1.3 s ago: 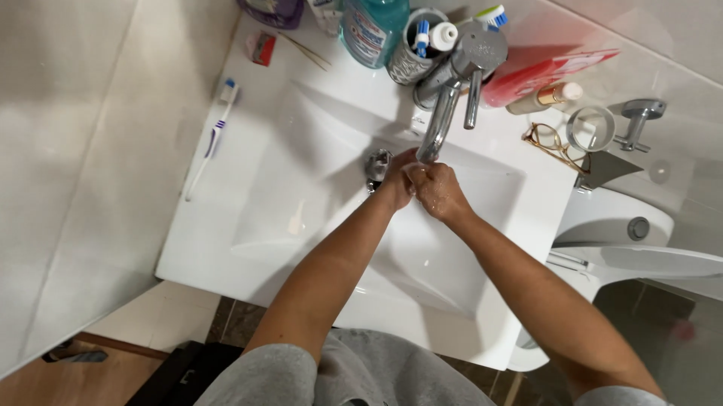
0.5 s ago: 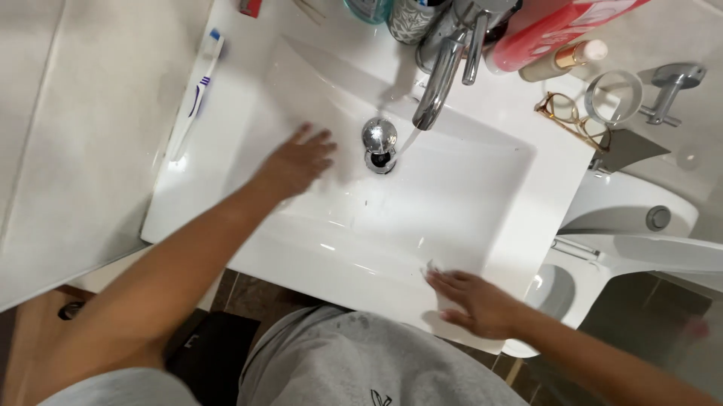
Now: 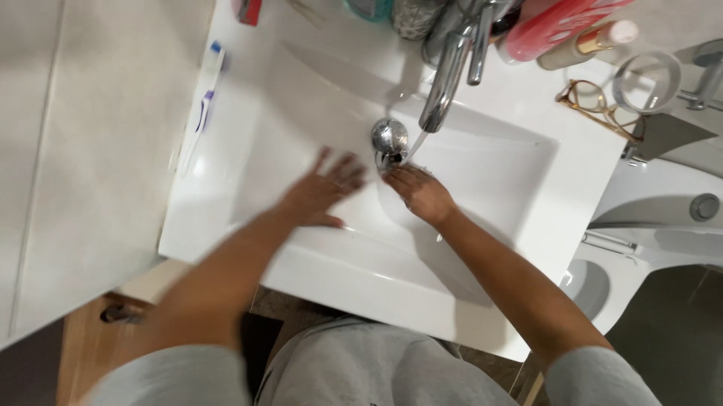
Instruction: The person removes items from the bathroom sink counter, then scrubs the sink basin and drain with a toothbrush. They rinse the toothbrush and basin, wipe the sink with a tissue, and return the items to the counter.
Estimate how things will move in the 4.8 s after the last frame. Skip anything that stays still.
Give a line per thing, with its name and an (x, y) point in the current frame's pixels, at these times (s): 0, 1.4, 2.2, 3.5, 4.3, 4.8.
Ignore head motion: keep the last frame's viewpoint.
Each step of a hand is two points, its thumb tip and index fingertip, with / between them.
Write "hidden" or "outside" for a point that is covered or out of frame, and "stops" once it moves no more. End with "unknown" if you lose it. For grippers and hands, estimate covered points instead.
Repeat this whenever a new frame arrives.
left hand: (346, 228)/(367, 187) (361, 235)/(390, 222) (274, 225)/(296, 217) (387, 161)/(401, 133) (433, 190)/(439, 162) (397, 176)/(382, 124)
right hand: (395, 183)/(385, 174) (484, 273)/(459, 262) (391, 177)/(394, 165) (406, 173)/(409, 171) (417, 122)/(404, 100) (376, 89)/(351, 75)

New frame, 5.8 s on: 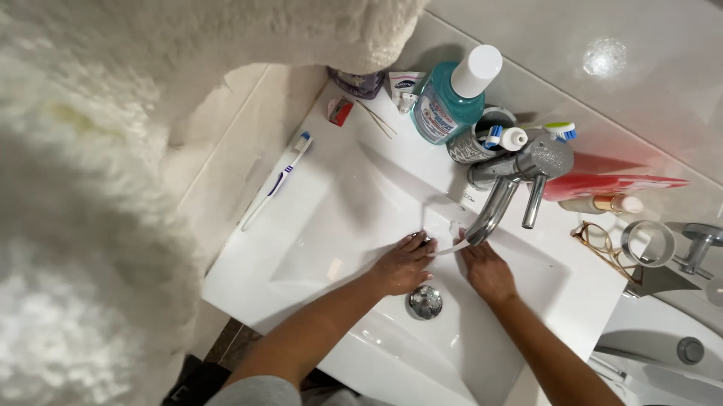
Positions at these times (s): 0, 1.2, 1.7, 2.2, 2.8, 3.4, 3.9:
small wet white tissue: (456, 231) hidden hidden hidden hidden hidden (472, 261)
left hand: (427, 269)/(431, 244) (361, 190)/(360, 194) (451, 258)/(446, 261) (490, 245)/(487, 245) (347, 269)/(357, 255) (335, 329)/(325, 299) (467, 290)/(467, 292)
right hand: (463, 257)/(453, 244) (493, 221)/(498, 205) (480, 243)/(483, 243) (569, 333)/(557, 318) (354, 366)/(339, 344) (403, 317)/(382, 305) (483, 236)/(469, 247)

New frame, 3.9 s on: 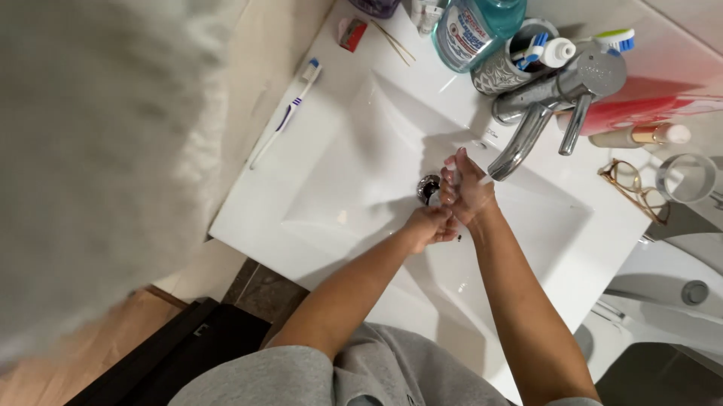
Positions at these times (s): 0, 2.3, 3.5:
left hand: (450, 217)/(451, 219) (428, 179)/(449, 169) (395, 163)/(389, 165)
right hand: (465, 150)/(450, 162) (436, 169)/(423, 191) (419, 164)/(414, 157)

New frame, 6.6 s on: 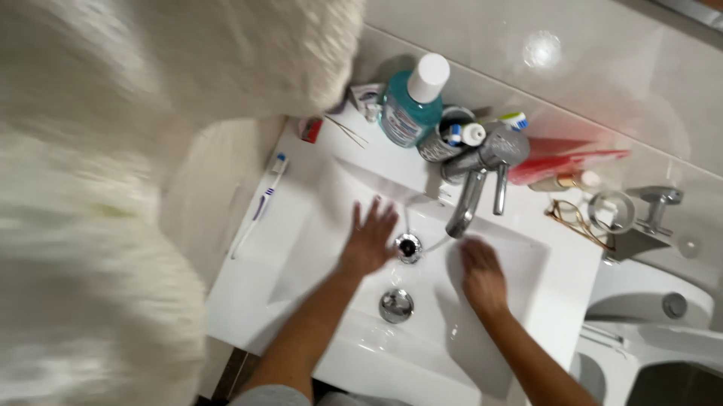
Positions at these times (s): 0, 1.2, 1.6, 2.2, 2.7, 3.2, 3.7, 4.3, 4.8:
round chrome drain stopper: (395, 306) (395, 306) (395, 306) (395, 306) (401, 262) (407, 218) (421, 251) (436, 264) (465, 271)
small wet white tissue: hidden (348, 236) (343, 291) hidden hidden hidden hidden (504, 281) (511, 261)
left hand: (403, 252)/(403, 221) (316, 253)/(320, 255) (310, 281)/(305, 270) (442, 272)/(437, 280) (399, 288)/(413, 289) (400, 211)/(403, 194) (423, 236)/(427, 229) (422, 264)/(441, 250) (458, 259)/(469, 262)
right hand: (459, 265)/(458, 249) (354, 225)/(351, 228) (354, 298)/(352, 299) (412, 394)/(394, 374) (379, 324)/(367, 308) (424, 229)/(423, 220) (429, 245)/(424, 266) (499, 216)/(495, 218) (501, 206)/(511, 213)

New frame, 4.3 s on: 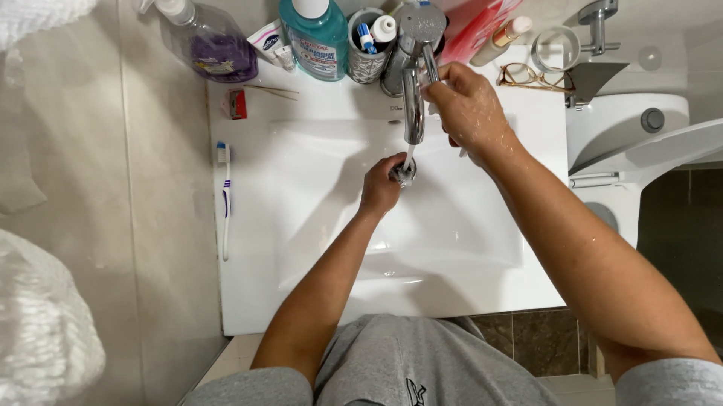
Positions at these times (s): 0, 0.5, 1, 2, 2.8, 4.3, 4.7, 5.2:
round chrome drain stopper: (403, 170) (431, 164) (341, 166) (343, 188) hidden (387, 192) stops
small wet white tissue: (463, 151) (469, 134) (473, 123) (426, 187) hidden hidden hidden hidden
chrome faucet lever handle: (429, 61) (430, 58) (424, 102) stops
left hand: (397, 179)/(408, 158) (428, 159)/(438, 157) (344, 163)/(343, 160) (340, 176)/(337, 179) (351, 176)/(349, 166) (393, 213)/(379, 166) (378, 197)/(371, 184) (379, 187)/(376, 183)
right hand: (432, 90)/(430, 95) (431, 81)/(445, 84) (455, 161)/(458, 127) (430, 187)/(420, 173) (410, 156)/(422, 181) (394, 199)/(379, 169) (404, 191)/(378, 171) (391, 189)/(374, 173)

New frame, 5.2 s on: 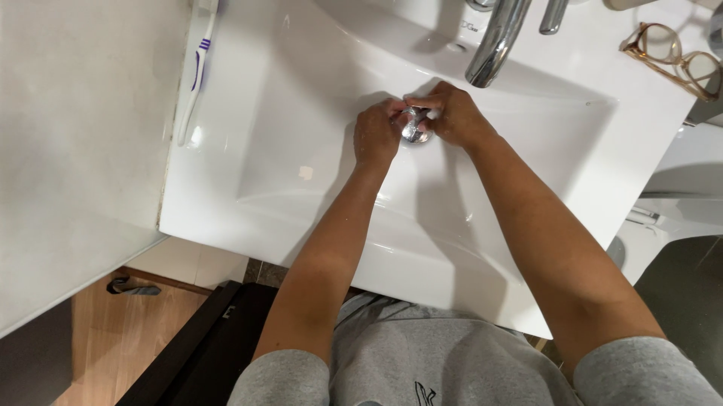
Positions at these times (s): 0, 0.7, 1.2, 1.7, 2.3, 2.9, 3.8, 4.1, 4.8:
round chrome drain stopper: (415, 125) (412, 125) (414, 132) (428, 132) hidden hidden (393, 98) stops
small wet white tissue: hidden hidden (437, 144) (462, 158) (471, 184) (505, 119) (358, 158) outside (257, 191)
left hand: (407, 119)/(405, 112) (403, 115)/(397, 107) (413, 127)/(395, 120) (428, 142)/(425, 129) (425, 140)/(416, 127) (409, 141)/(410, 112) (326, 130)/(327, 124) (176, 58)/(160, 17) (193, 64)/(169, 52)
right hand: (419, 129)/(408, 100) (420, 151)/(442, 133) (430, 157)/(434, 117) (456, 178)/(458, 154) (483, 191)/(480, 171) (507, 159)/(502, 142) (384, 193)/(372, 168) (231, 57)/outside (283, 253)/(263, 214)

